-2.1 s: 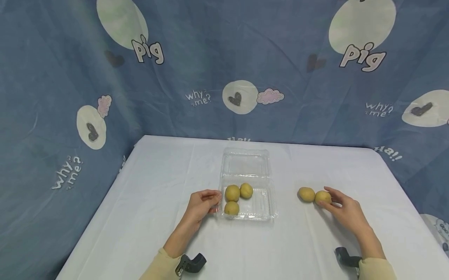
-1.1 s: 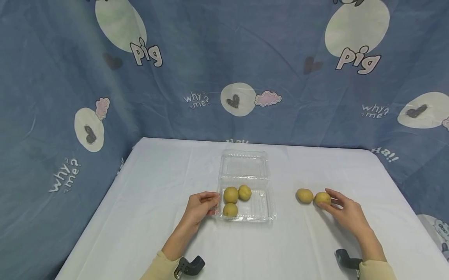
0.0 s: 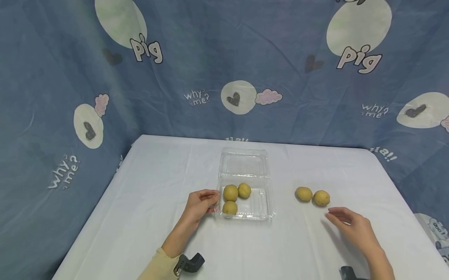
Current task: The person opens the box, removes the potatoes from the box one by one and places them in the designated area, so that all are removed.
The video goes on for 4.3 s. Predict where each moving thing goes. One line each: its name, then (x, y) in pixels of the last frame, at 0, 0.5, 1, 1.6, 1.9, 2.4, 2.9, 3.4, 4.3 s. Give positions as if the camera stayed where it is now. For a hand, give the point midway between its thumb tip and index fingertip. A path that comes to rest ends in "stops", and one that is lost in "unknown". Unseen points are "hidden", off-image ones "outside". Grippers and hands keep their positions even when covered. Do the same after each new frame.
right hand: (319, 212) (308, 211) (300, 209) (289, 204) (282, 200) (274, 196) (268, 195) (259, 195) (249, 194)

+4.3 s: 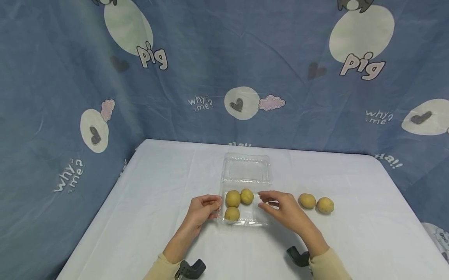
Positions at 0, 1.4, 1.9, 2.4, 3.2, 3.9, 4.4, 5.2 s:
small yellow potato: (247, 197) (247, 197) (245, 195) (245, 197) (245, 198) (251, 195) (254, 195) (262, 197)
right hand: (252, 199) (241, 192) (239, 194) (237, 195) (236, 197) (242, 194) (245, 194) (253, 196)

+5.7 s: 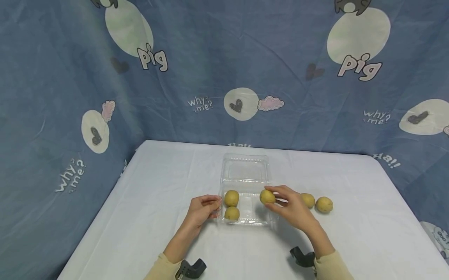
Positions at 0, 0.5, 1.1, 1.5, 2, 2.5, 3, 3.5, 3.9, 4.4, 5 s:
small yellow potato: (267, 197) (271, 199) (277, 202) (281, 204) (286, 207) (291, 210) (295, 212) (298, 215) (301, 217) (304, 217) (308, 215)
right hand: (258, 196) (262, 198) (268, 201) (273, 203) (277, 207) (282, 209) (286, 212) (289, 215) (292, 216) (295, 215) (300, 212)

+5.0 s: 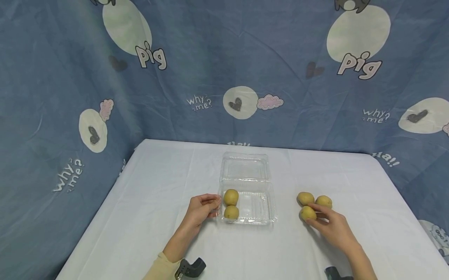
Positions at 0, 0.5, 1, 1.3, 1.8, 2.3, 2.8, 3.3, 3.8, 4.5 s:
right hand: (300, 211) (304, 210) (312, 212) (311, 217) (302, 219) (292, 218) (281, 216) (274, 213) (267, 214) (258, 212)

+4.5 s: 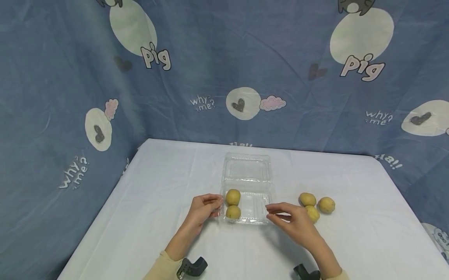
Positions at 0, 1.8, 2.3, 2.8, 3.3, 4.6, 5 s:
right hand: (260, 212) (245, 210) (239, 211) (233, 211) (229, 209) stops

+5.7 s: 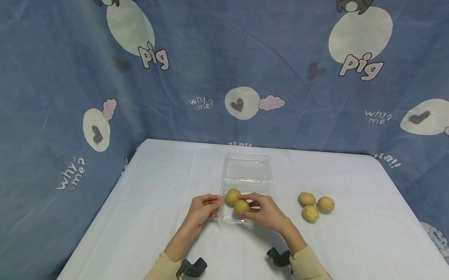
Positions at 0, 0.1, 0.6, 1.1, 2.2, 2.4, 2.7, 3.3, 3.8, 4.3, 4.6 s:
round yellow-brown potato: (241, 207) (242, 207) (247, 208) (251, 209) (262, 211) (264, 211) (265, 213) (269, 214) (272, 214) (276, 216) (280, 218)
right hand: (232, 205) (233, 205) (238, 206) (242, 207) (254, 209) (255, 210) (257, 211) (260, 212) (262, 213) (267, 215) (271, 216)

